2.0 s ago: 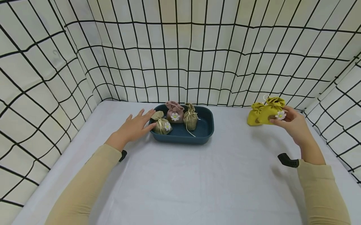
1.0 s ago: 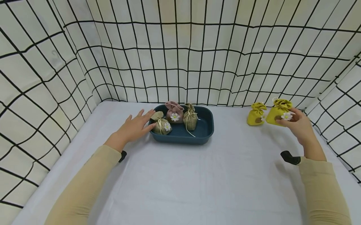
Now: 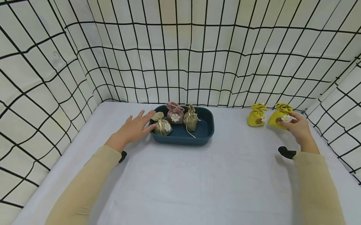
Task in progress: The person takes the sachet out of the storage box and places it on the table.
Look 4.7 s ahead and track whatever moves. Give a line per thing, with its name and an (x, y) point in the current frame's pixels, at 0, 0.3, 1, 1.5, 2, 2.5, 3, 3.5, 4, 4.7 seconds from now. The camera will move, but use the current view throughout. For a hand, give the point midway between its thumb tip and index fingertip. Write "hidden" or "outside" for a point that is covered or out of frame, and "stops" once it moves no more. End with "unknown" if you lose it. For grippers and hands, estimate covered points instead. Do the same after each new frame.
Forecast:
right hand: (277, 117) (276, 117) (274, 118) (275, 119) (279, 121) (287, 115) (290, 109) (285, 103) (269, 102) (240, 106)

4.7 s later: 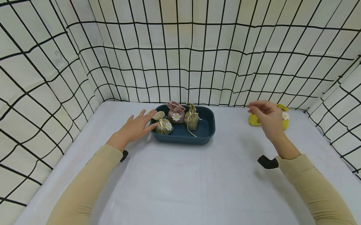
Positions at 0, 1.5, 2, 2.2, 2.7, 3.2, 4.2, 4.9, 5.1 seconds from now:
right hand: (241, 105) (189, 113) (176, 118) (171, 120) (165, 120) (160, 119) (159, 124) stops

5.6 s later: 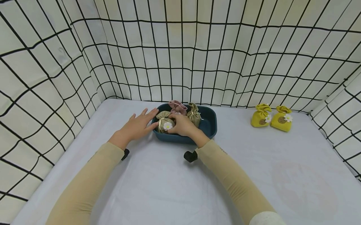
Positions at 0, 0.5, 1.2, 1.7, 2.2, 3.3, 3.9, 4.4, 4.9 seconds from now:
beige sachet with white flower: (165, 123) (167, 122) (173, 119) (177, 118) (184, 119) (201, 118) (213, 116) (224, 114) (238, 110)
right hand: (161, 125) (163, 122) (169, 119) (174, 117) (181, 118) (200, 118) (211, 116) (222, 114) (237, 111)

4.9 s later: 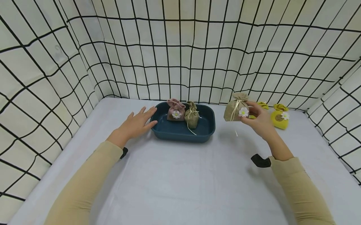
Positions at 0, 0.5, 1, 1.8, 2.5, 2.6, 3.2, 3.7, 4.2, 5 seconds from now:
beige sachet with white flower: (236, 109) (250, 105) (260, 107) (276, 110) (289, 111) (291, 112) (303, 116) (309, 121) (305, 125) (303, 124)
right hand: (235, 109) (247, 106) (258, 108) (274, 111) (284, 112) (286, 113) (297, 117) (304, 122) (301, 126) (301, 124)

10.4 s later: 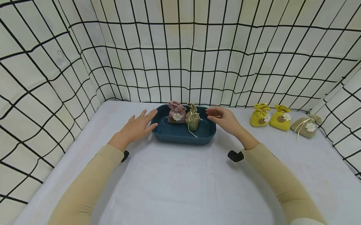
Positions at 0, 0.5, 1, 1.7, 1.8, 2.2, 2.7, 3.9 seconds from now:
right hand: (200, 114) (192, 112) (189, 113) (187, 114) (186, 114) (185, 117) (186, 121) (183, 122)

